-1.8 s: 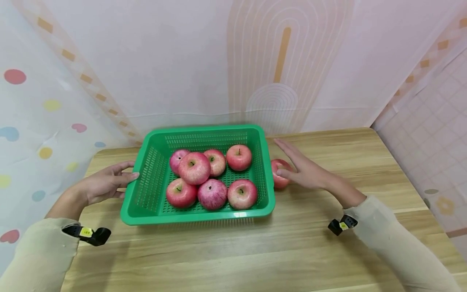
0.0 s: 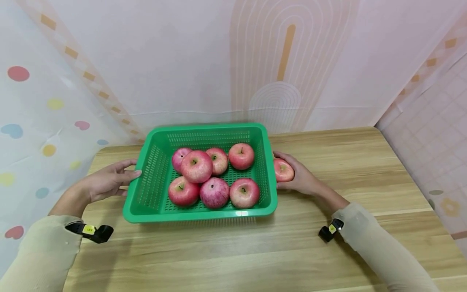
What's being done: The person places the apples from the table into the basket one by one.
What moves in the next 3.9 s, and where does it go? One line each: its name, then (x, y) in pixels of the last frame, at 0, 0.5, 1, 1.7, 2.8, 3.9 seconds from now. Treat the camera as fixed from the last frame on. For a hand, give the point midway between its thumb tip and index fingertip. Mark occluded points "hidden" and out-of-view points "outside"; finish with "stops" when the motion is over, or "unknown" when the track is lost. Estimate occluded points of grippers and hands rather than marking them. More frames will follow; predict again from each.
red apple: (283, 171) (283, 171) (285, 171) (291, 169) (297, 159) (276, 149)
right hand: (262, 168) (261, 170) (263, 172) (271, 167) (276, 157) (256, 149)

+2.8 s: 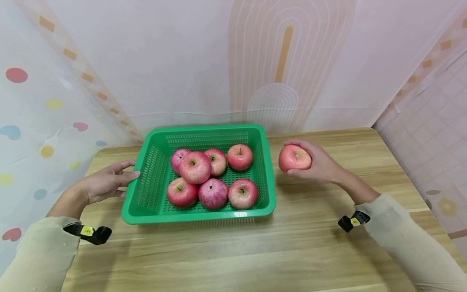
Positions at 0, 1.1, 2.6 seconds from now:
red apple: (295, 160) (274, 150) (241, 154)
right hand: (274, 158) (254, 150) (223, 156)

